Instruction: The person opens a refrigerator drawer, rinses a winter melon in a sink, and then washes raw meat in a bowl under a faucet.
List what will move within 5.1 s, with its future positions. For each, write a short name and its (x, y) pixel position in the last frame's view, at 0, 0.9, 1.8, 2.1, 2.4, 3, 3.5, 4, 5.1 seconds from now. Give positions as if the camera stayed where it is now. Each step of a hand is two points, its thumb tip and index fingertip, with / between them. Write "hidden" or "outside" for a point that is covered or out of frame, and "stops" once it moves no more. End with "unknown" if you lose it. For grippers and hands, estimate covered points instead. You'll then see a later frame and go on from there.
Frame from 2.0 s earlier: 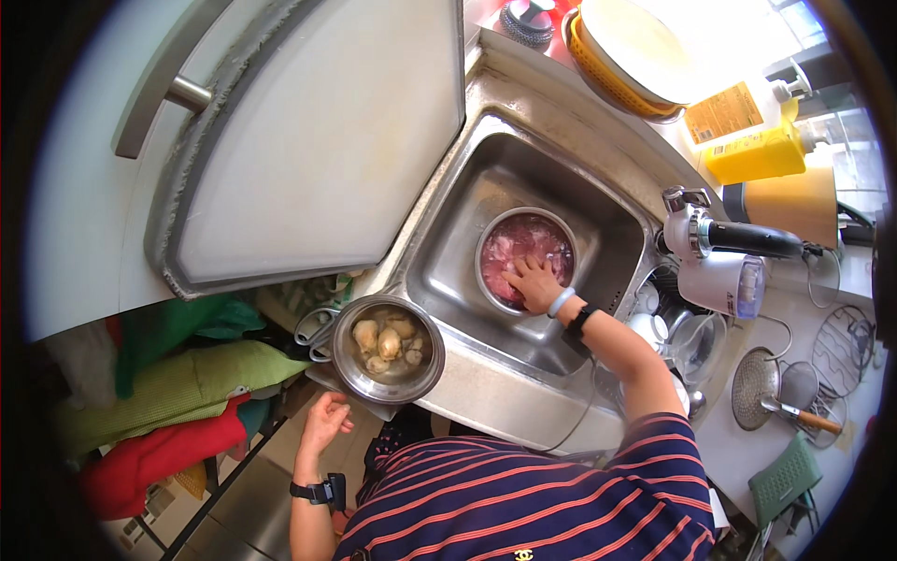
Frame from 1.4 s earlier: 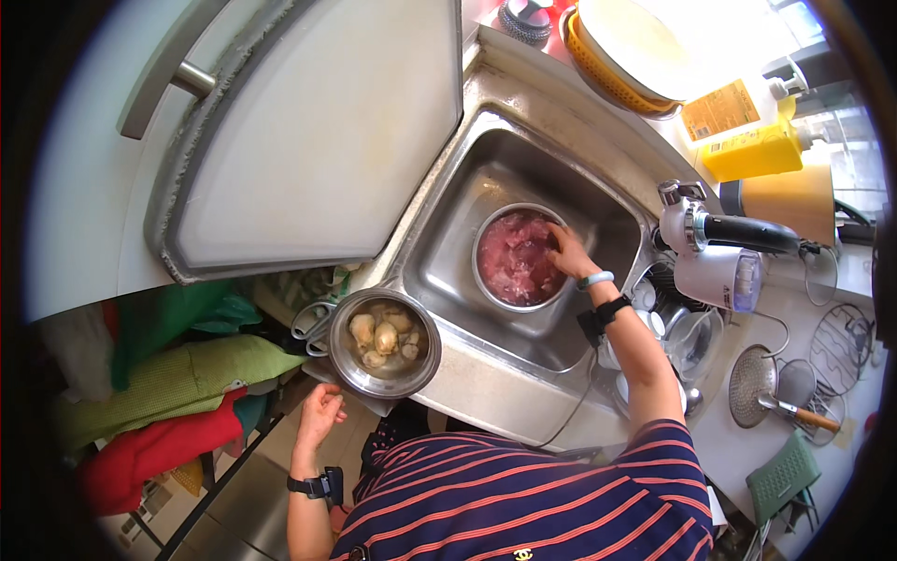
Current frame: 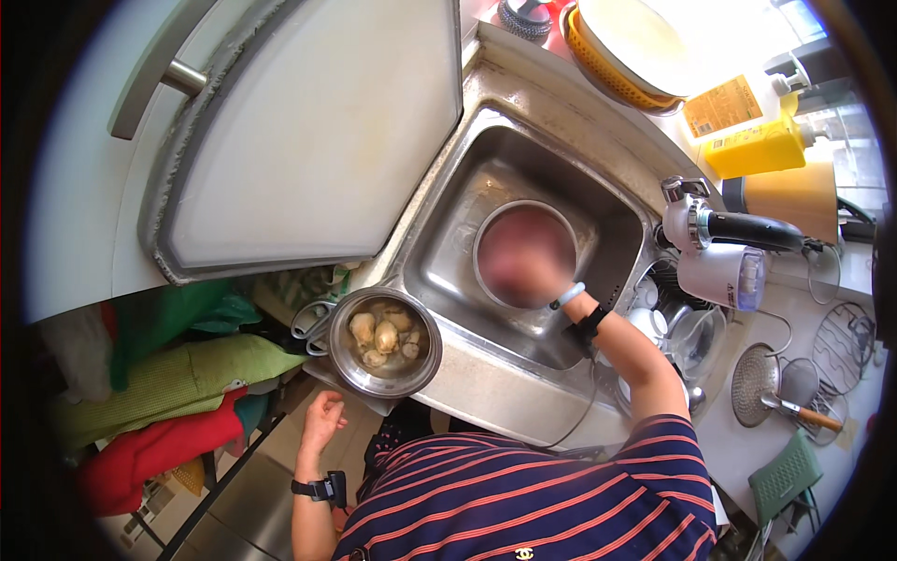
large steel bowl: (526, 255) (526, 255) (526, 255) (526, 255) (526, 255) (526, 255) (537, 260) (545, 255) (565, 241)
raw meat pieces: (523, 255) (527, 259) (527, 245) (531, 252) (532, 270) (527, 265) (528, 261) (546, 251) (545, 246)
left hand: (340, 400)/(341, 394) (349, 402)/(348, 393) (363, 400)/(361, 394) (362, 407)/(359, 398) (365, 417)/(363, 406) (530, 360)/(534, 348) (502, 290)/(504, 286) (511, 283)/(504, 284) (543, 264)/(536, 259)
right hand: (513, 277)/(511, 265) (537, 260)/(543, 234) (504, 285)/(480, 265) (509, 265)/(481, 231) (520, 265)/(518, 218) (518, 290)/(530, 256) (544, 232)/(547, 216) (541, 277)/(536, 262) (545, 229)/(546, 210)

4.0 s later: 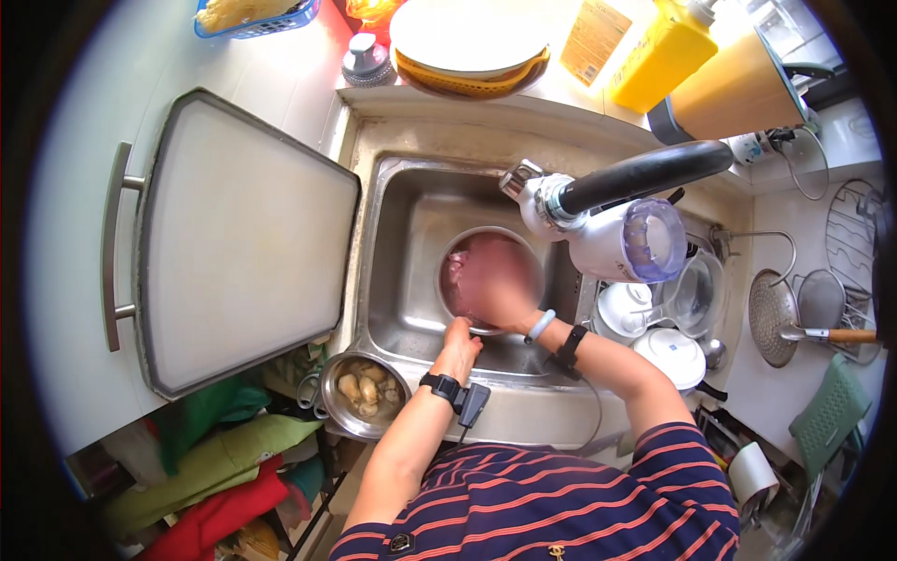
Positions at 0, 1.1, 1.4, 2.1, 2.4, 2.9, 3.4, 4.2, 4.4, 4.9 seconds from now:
large steel bowl: (491, 279) (497, 263) (497, 256) (515, 278) (539, 290) (555, 314) (509, 300) (514, 285) stops
raw meat pieces: (486, 278) (484, 273) (487, 267) (490, 275) (507, 269) (501, 277) (494, 286) (521, 288) stops
left hand: (467, 316)/(466, 316) (484, 292)/(479, 288) (482, 277)/(477, 269) (478, 287)/(473, 287) (510, 311)/(505, 315) (545, 360)/(542, 367) (452, 339)/(451, 347) (462, 326)/(455, 305) stops
right hand: (487, 304)/(481, 290) (475, 259)/(476, 238) (479, 251)/(481, 232) (486, 271)/(493, 243) (495, 282)/(503, 245) (481, 307)/(508, 259) (464, 295)/(493, 244) (692, 173)/(685, 192) (695, 189)/(676, 207) (573, 323)/(560, 302)

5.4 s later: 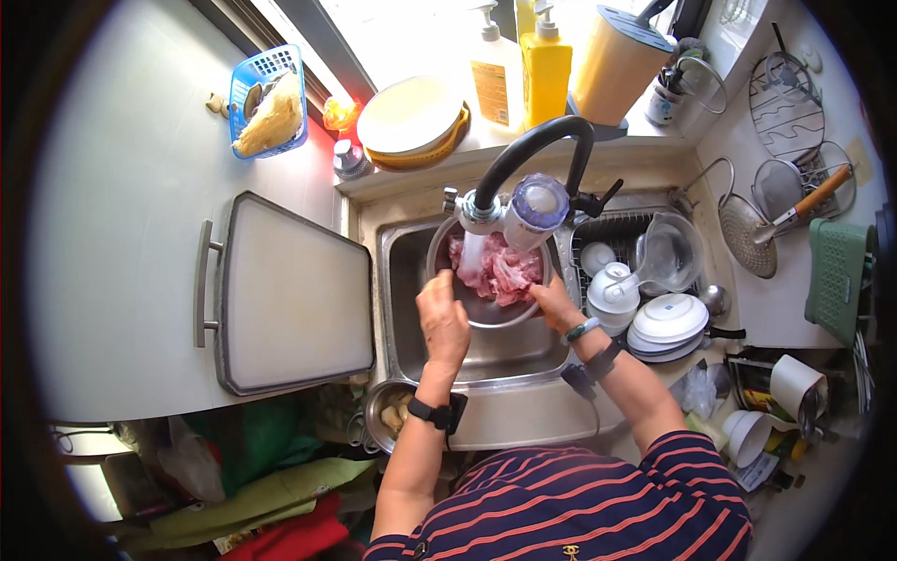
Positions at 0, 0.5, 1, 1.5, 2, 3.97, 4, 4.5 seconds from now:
large steel bowl: (488, 269) (483, 298) (474, 295) (470, 295) (472, 291) (472, 283) stops
raw meat pieces: (495, 268) (496, 303) (480, 296) (482, 303) (484, 296) (477, 286) (476, 287) (465, 282)
left hand: (459, 300)/(448, 268) (495, 316)/(466, 280) (468, 300)/(475, 276) (466, 292)/(462, 286) (468, 299)/(470, 270) (463, 324)/(461, 323) (464, 324)/(462, 324) (467, 321)/(464, 311)
right hand: (529, 285)/(527, 258) (521, 308)/(517, 284) (513, 306)/(507, 278) (512, 301)/(510, 275) (514, 299)/(515, 266) (548, 272)/(540, 258) (551, 270)/(544, 255) (499, 278)/(512, 243)

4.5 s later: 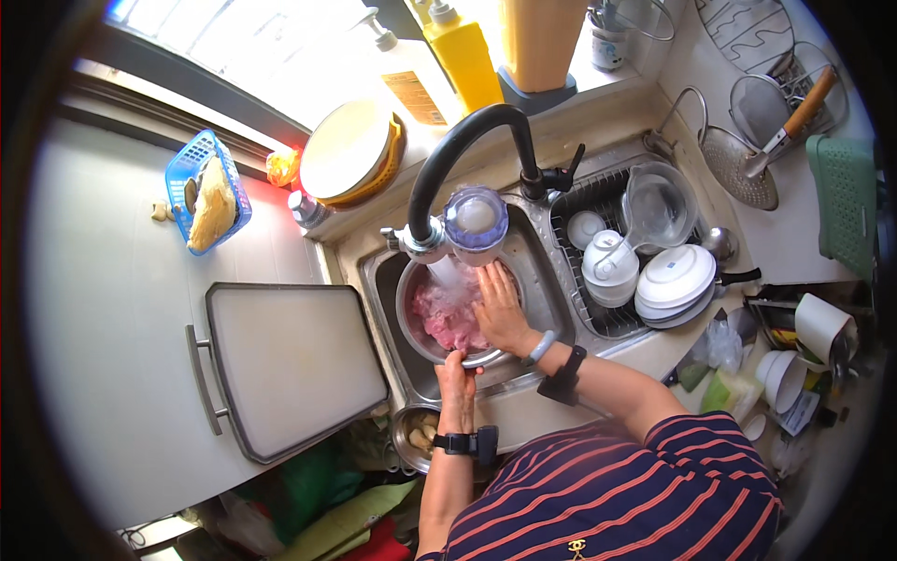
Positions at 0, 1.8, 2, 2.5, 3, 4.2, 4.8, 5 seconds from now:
large steel bowl: (457, 306) (425, 323) (421, 328) (423, 331) (424, 331) (426, 344) (472, 348) (482, 350)
raw meat pieces: (451, 309) (423, 324) (418, 328) (419, 332) (411, 330) (434, 347) (484, 352) (494, 353)
left hand: (462, 347)/(458, 337) (428, 373)/(406, 357) (424, 378)/(399, 360) (418, 385)/(381, 366) (420, 387)/(382, 369) (425, 394)/(418, 382) (459, 393)/(460, 391) (464, 397)/(466, 393)
right hand: (478, 303)/(481, 265) (433, 326)/(442, 281) (426, 334)/(438, 286) (417, 344)/(434, 291) (410, 348)/(428, 293) (428, 351)/(429, 303) (553, 195)/(565, 182) (561, 166)/(568, 163)

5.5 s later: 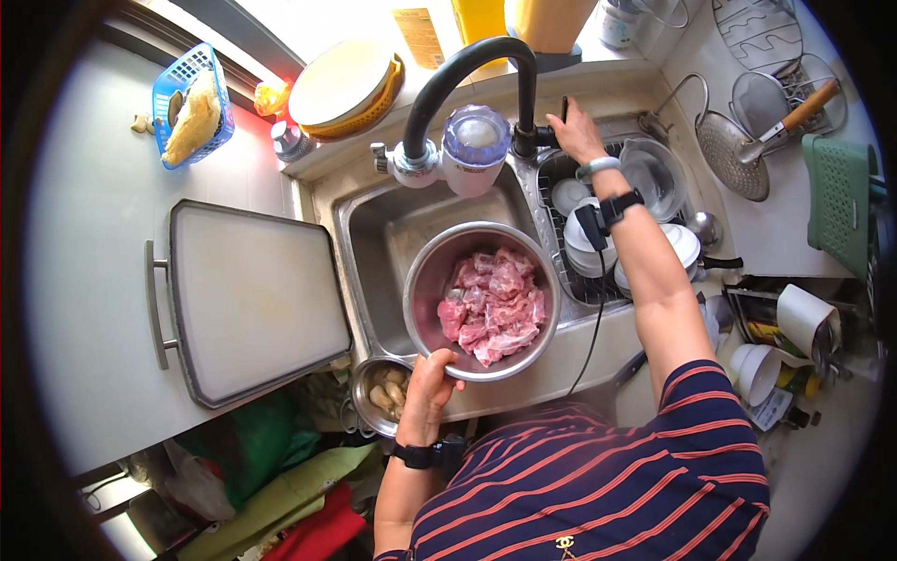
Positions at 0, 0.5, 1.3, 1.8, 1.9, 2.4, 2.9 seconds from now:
large steel bowl: (481, 302) (493, 323) (622, 460) (655, 496) (662, 498) (688, 488) (695, 466)
raw meat pieces: (492, 306) (490, 323) (615, 458) (652, 494) (660, 497) (686, 484) (691, 460)
small steel bowl of soaking shellfish: (390, 394) (390, 394) (394, 392) (413, 388) (429, 379) (444, 262) (464, 239)
left hand: (454, 348)/(456, 350) (465, 371)/(469, 352) (370, 431)/(360, 432) (422, 444)/(409, 425) (438, 439)/(431, 418) (447, 313)/(444, 299) (450, 249)/(450, 235)
right hand: (554, 112)/(570, 103) (544, 355)/(540, 312) (626, 504)/(632, 488) (652, 526)/(657, 520) (656, 528)/(661, 523) (676, 520)/(680, 522) (672, 504)/(675, 505)

